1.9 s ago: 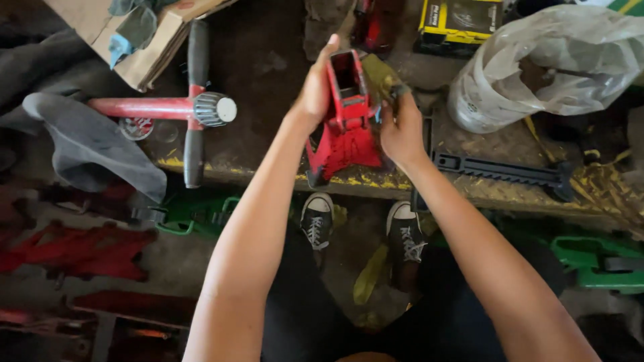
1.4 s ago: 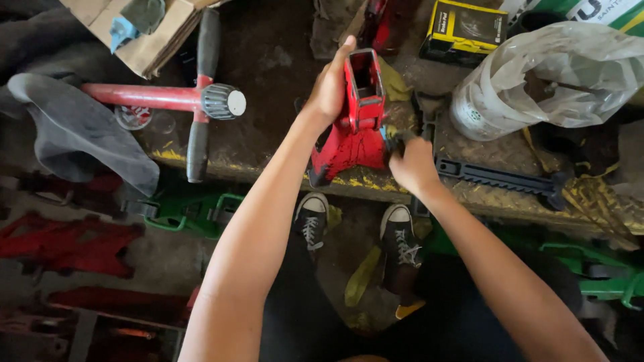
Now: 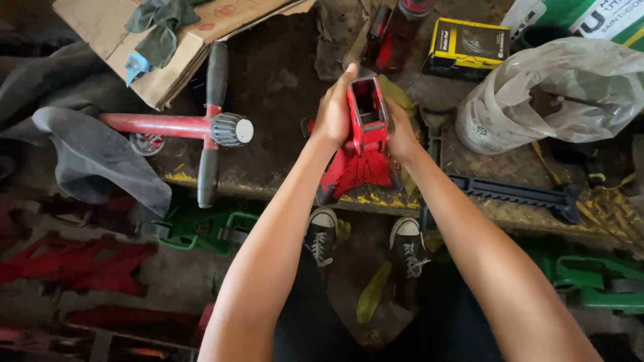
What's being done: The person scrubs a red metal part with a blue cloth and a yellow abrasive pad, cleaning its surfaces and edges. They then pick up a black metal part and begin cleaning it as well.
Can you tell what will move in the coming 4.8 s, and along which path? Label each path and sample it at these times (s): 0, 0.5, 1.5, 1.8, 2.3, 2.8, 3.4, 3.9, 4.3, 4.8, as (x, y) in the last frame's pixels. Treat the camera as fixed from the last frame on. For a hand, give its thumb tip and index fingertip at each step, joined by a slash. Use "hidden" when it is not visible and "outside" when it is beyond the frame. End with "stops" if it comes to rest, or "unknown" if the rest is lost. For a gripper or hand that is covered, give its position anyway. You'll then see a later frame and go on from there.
red metal jack stand base: (362, 143) (368, 146) (371, 147) (373, 149) (369, 145) (359, 145) (362, 146) (375, 127) (380, 116) (371, 141)
blue cloth with yellow abrasive pad: hidden hidden (409, 86) (375, 54) (364, 63) (386, 119) (343, 88) (350, 112) (345, 131) (410, 150)
left hand: (348, 67)/(367, 88) (355, 63)/(374, 69) (346, 64)/(347, 53) (331, 64)/(327, 54) (328, 55)/(380, 65) (332, 47)/(385, 78) (322, 52)/(375, 57) (322, 47)/(382, 75) (368, 69)/(381, 89) (362, 74)/(378, 93)
right hand: (369, 114)/(368, 99) (393, 96)/(375, 86) (392, 82)/(388, 62) (354, 55)/(358, 65) (368, 59)/(357, 63) (384, 122)/(392, 85) (346, 59)/(338, 72) (351, 167)/(349, 143) (352, 180)/(341, 169) (429, 150)/(410, 153)

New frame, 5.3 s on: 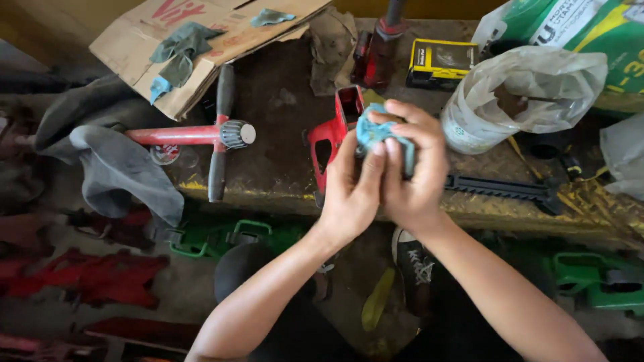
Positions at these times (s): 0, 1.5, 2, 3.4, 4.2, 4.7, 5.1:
red metal jack stand base: (337, 136) (345, 145) (342, 147) (344, 144) (347, 149) (347, 149) (358, 146)
blue cloth with yellow abrasive pad: (380, 136) (325, 109) hidden (321, 153) (363, 173) (385, 145) hidden
left hand: (375, 144)/(375, 133) (320, 120)/(325, 115) (324, 106)/(333, 109) (341, 178)/(320, 156) (381, 212)/(362, 178) (367, 182)/(339, 147) (376, 178)/(343, 138)
right hand: (387, 140)/(393, 126) (352, 146)/(358, 119) (350, 148)/(357, 118) (354, 154)/(358, 122) (369, 172)/(359, 163) (390, 153)/(394, 134) (367, 139)/(363, 122)

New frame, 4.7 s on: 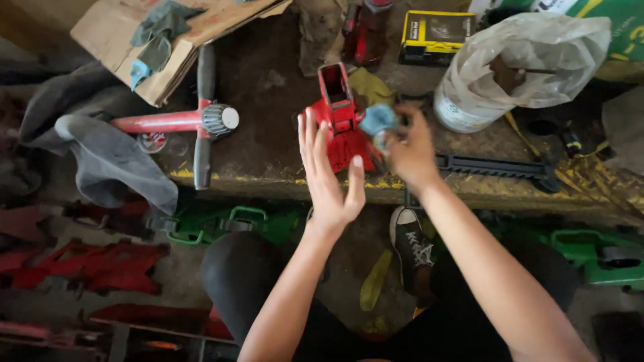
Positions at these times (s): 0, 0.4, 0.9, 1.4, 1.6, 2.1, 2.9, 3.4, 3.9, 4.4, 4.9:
red metal jack stand base: (340, 123) (346, 121) (348, 127) (358, 128) (358, 129) (360, 127) (350, 124) (356, 121) stops
blue cloth with yellow abrasive pad: (380, 122) hidden hidden hidden hidden hidden (371, 152) (362, 150) (353, 148) (342, 61) (367, 74)
left hand: (357, 159)/(325, 122) (366, 155)/(330, 114) (317, 74)/(330, 76) (327, 55)/(350, 75) (333, 58)/(347, 76) (336, 58)/(348, 72) (324, 54)/(332, 59) (327, 57)/(339, 68) (330, 56)/(338, 63) (327, 56)/(337, 58) (322, 50)/(337, 56)
right hand: (385, 130)/(389, 110) (361, 116)/(357, 98) (361, 113)/(350, 100) (349, 84)/(343, 83) (348, 95)/(342, 90) (365, 116)/(365, 100) (370, 159)/(378, 135) (305, 166)/(349, 137) (353, 159)/(363, 134) (344, 57)/(334, 55) (362, 82)/(355, 72)

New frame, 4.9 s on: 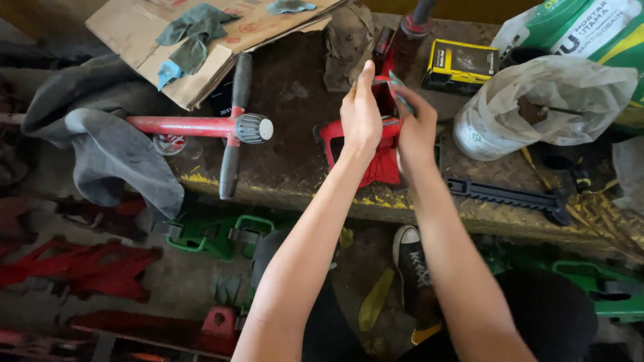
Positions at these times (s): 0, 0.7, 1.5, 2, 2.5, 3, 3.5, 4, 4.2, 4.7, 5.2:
red metal jack stand base: (385, 139) (385, 134) (381, 143) (383, 138) (383, 143) (386, 137) (388, 134) (388, 130) (387, 125) (392, 129) (392, 128)
blue cloth with yellow abrasive pad: (401, 93) (409, 114) (394, 89) (366, 90) (373, 94) (389, 95) (394, 126) (397, 149) (404, 146) (418, 139) (397, 156)
left hand: (367, 65)/(373, 72) (350, 67)/(382, 80) (335, 70)/(377, 74) (325, 72)/(364, 76) (322, 73)/(371, 64) (333, 66)/(367, 65) (340, 66)/(376, 65) (345, 63)/(375, 67) (347, 65)/(375, 70) (353, 65)/(374, 66) (354, 60)/(380, 70)
right hand: (394, 100)/(389, 90) (420, 116)/(411, 98) (394, 91)/(387, 88) (354, 67)/(358, 97) (352, 98)/(355, 99) (392, 107)/(387, 86) (446, 84)/(389, 82) (398, 155)/(403, 138) (403, 142)/(398, 131) (448, 127)/(433, 132) (395, 166)/(405, 147)

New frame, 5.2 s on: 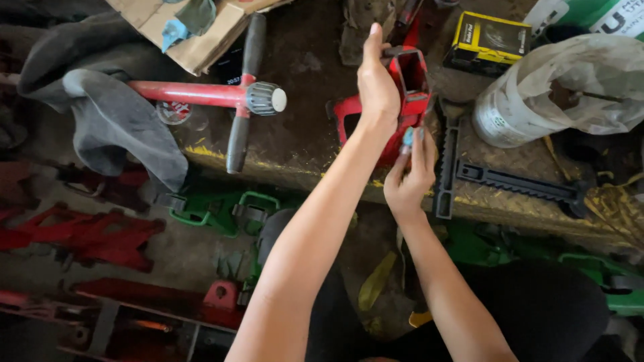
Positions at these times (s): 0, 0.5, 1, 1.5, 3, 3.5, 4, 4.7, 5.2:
red metal jack stand base: (406, 109) (401, 112) (396, 116) (400, 105) (391, 110) (387, 126) (351, 121) (387, 123) (403, 122)
blue cloth with yellow abrasive pad: (409, 139) (382, 171) (378, 165) (375, 159) (404, 128) (370, 109) (331, 88) (447, 90) (537, 157)
left hand: (371, 30)/(397, 44) (368, 32)/(389, 34) (364, 34)/(389, 35) (370, 30)/(382, 33) (373, 25)/(387, 46) (408, 33)/(378, 41) (413, 40)/(373, 44) (405, 35)/(390, 64) (407, 49)/(394, 48)
right hand: (406, 150)/(418, 130) (371, 172)/(371, 165) (348, 171)/(342, 160) (388, 166)/(378, 154) (416, 138)/(416, 132) (415, 83)/(406, 76) (399, 46)/(379, 68) (480, 50)/(475, 48) (515, 95)/(502, 93)

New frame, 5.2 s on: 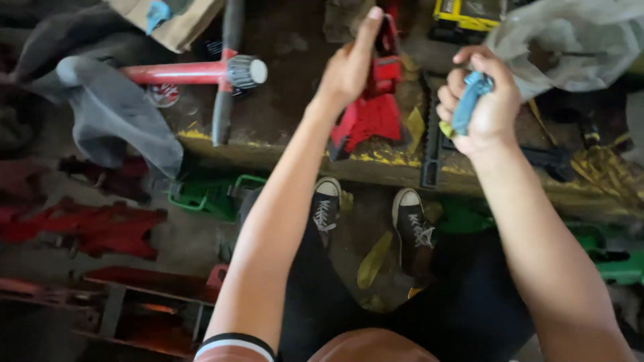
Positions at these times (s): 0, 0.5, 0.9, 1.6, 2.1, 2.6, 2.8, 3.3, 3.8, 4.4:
red metal jack stand base: (372, 96) (393, 77) (393, 77) (381, 85) (376, 77) stops
blue cloth with yellow abrasive pad: (468, 101) (568, 67) (375, 2) (347, 44) (341, 54) (325, 77) (321, 79) (304, 87) stops
black toothed metal bar: (432, 136) (432, 136) (432, 136) (432, 136) (432, 136) (432, 136) (430, 124) (428, 104) (485, 71) (580, 99)
left hand: (373, 25)/(366, 28) (453, 75)/(454, 71) (339, 23)/(349, 18) (336, 57)/(341, 57) (338, 77)/(331, 60) (317, 101)/(318, 85) (327, 89)/(313, 59) (352, 65)/(345, 35) (358, 30)/(347, 8) (453, 67)/(451, 71)
right hand: (475, 60)/(464, 60) (500, 55)/(502, 46) (414, 57)/(424, 0) (403, 40)/(377, 47) (350, 81)/(384, 34) (426, 87)/(447, 73) (415, 125)/(447, 112) (425, 101)/(443, 99) (510, 28)/(468, 46) outside

